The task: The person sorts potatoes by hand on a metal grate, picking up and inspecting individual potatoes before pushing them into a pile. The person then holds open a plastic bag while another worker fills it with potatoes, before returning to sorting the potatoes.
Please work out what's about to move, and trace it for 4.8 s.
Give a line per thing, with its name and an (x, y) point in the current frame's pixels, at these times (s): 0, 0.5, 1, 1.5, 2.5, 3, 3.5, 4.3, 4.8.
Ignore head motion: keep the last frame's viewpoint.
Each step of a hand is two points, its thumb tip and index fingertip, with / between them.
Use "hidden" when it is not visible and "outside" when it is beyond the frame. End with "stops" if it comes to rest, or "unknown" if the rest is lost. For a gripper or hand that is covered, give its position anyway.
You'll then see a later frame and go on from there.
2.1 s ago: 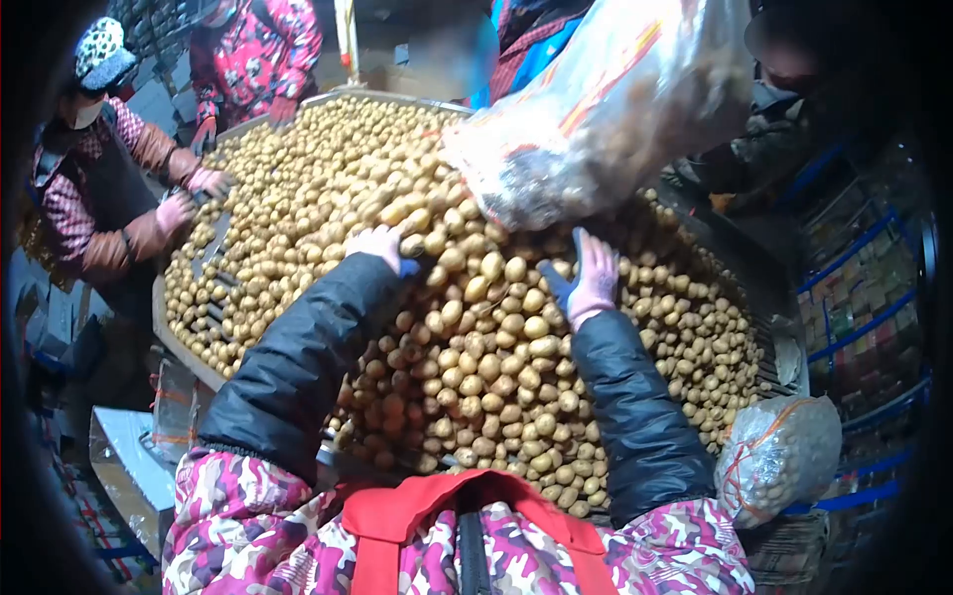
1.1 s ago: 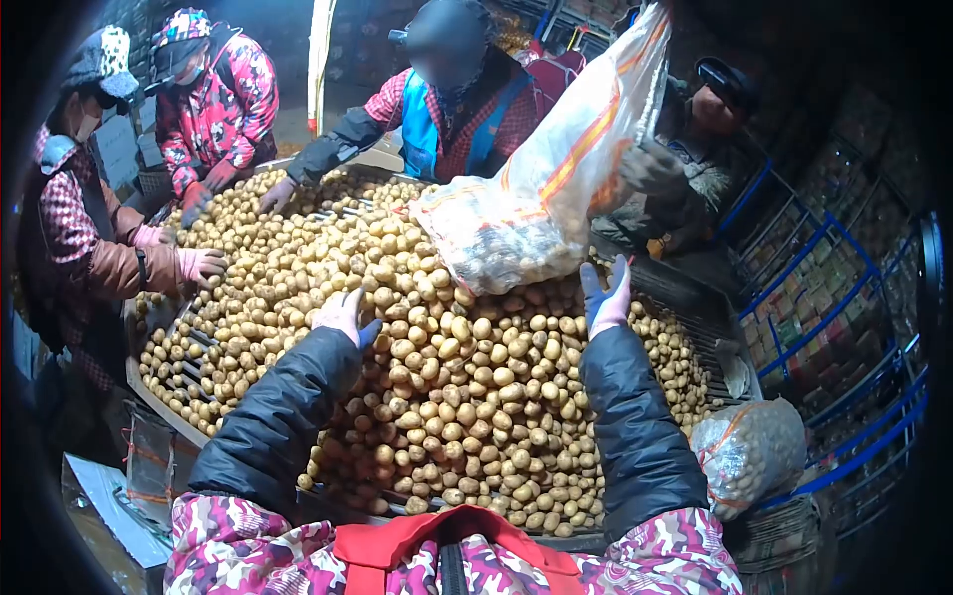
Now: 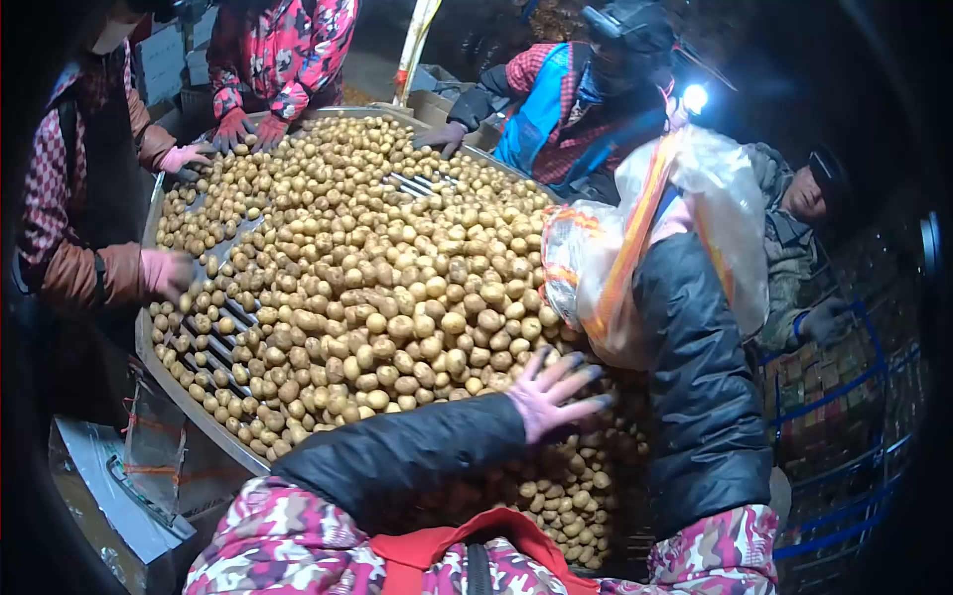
translucent plastic sack with orange stripe: (648, 245) (517, 109) (557, 73) (716, 255) outside hidden outside outside hidden
left hand: (566, 408)/(600, 391) (473, 273)/(494, 229) (436, 199)/(460, 148) (509, 387)/(513, 342) outside outside outside outside outside
right hand: (655, 164)/(673, 148) (629, 4)/(641, 4) outside (900, 224)/(870, 203) outside outside outside outside outside

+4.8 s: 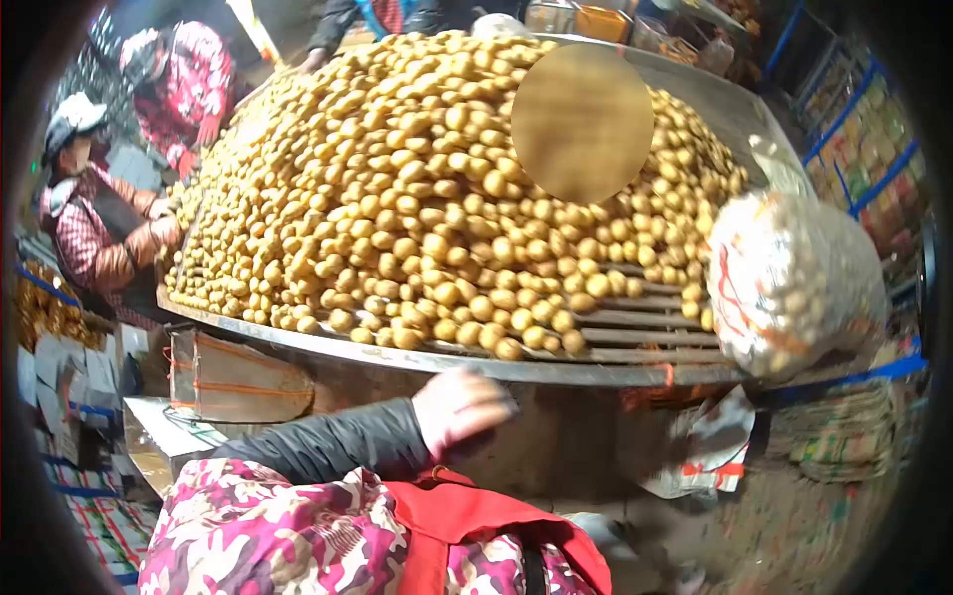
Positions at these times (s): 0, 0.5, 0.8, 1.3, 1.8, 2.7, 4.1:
left hand: (483, 432)/(510, 408) (381, 321)/(380, 283) (355, 341)/(365, 295) (251, 260)/(252, 222) (203, 255)/(201, 237) (186, 274)/(185, 260) (188, 272)/(183, 259)
right hand: (680, 494)/(695, 483) (552, 319)/(584, 299) (555, 319)/(584, 307) (576, 323)/(597, 319) (408, 208)/(435, 181) (246, 165)/(250, 127) (183, 269)/(184, 258)

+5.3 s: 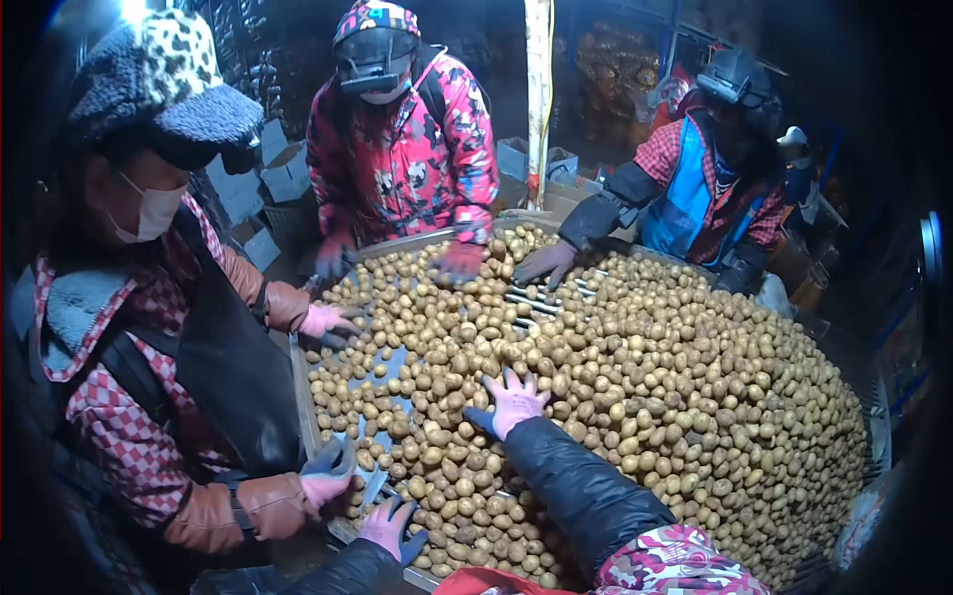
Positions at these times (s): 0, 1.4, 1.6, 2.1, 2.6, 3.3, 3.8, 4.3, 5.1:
right hand: (467, 414)/(486, 378) (628, 495)/(651, 445) (597, 434)/(625, 384) (523, 362)/(549, 324) (421, 425)/(429, 394) (513, 574)/(504, 536) (435, 481)/(422, 437) (516, 384)/(508, 374) (523, 447)/(529, 425)

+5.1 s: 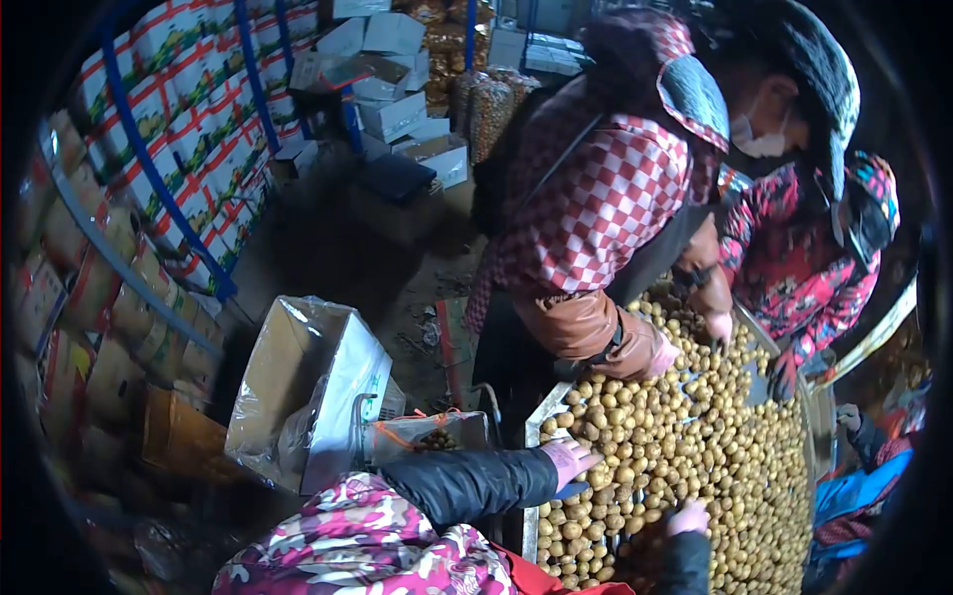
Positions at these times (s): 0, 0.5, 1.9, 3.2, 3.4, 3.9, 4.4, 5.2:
left hand: (581, 488)/(598, 458) (597, 514)/(602, 474) (574, 536)/(599, 518) (578, 503)/(605, 478) (579, 501)/(605, 475) (580, 500)/(606, 477) (636, 500)/(657, 487) (680, 452)/(685, 442)
right hand: (668, 514)/(686, 507) (612, 513)/(619, 501) outside/(602, 581) outside outside (711, 512)/(755, 502) (715, 481)/(748, 458) (623, 532)/(647, 513)

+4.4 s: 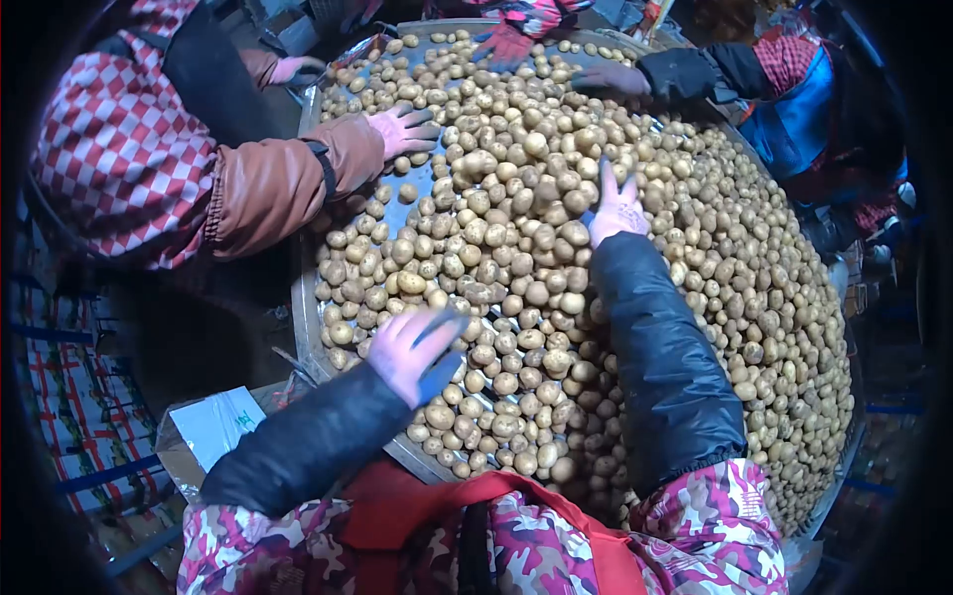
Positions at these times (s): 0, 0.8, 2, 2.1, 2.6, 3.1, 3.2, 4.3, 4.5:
left hand: (454, 354)/(462, 322) (494, 227)/(492, 211) (321, 410)/(299, 378) (353, 407)/(331, 368) (431, 407)/(427, 350) (434, 406)/(429, 349) (435, 405)/(428, 349) (419, 396)/(424, 348) (417, 396)/(421, 349)
right hand: (587, 216)/(607, 161) (493, 387)/(500, 345) (600, 500)/(645, 461) (585, 517)/(629, 471) (527, 437)/(562, 384) (475, 210)/(495, 161) (477, 201)/(491, 157) (691, 333)/(704, 316) (680, 308)/(690, 300)

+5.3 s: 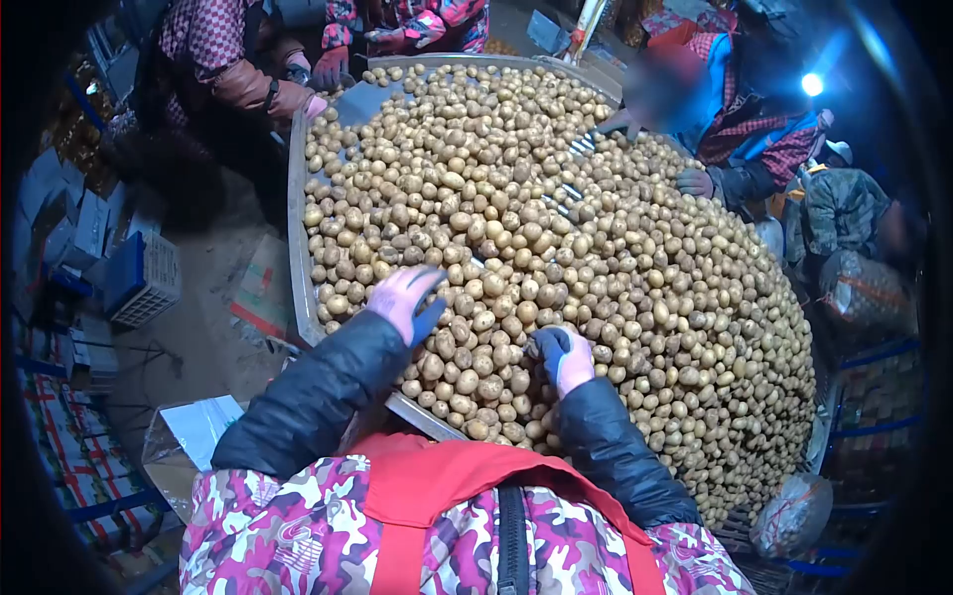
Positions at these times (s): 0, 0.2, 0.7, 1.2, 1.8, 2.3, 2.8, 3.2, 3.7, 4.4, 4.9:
yellow potato: hidden hidden hidden (484, 199) (410, 283) (304, 394) hidden hidden hidden hidden hidden
dark brown potato: (533, 351) hidden hidden hidden hidden hidden (504, 384) (511, 377) (482, 344) hidden hidden
left hand: (440, 302)/(440, 272) (474, 213)/(471, 193) (499, 202)/(490, 182) (472, 183)/(487, 192) (385, 263)/(413, 286) (300, 379)/(310, 378) (512, 404)/(508, 378) (519, 398)/(519, 368) (365, 322)/(345, 282) (367, 317)/(347, 284) (393, 203)/(391, 182)
right hand: (540, 334)/(536, 337) (540, 355)/(542, 341) (527, 350)/(531, 343) (538, 353)/(541, 353) (523, 372)/(531, 352) (535, 369)/(538, 358) (513, 374)/(507, 374) (519, 379)/(515, 375) (589, 336)/(632, 291) (560, 211)/(576, 170) (479, 283)/(497, 242)

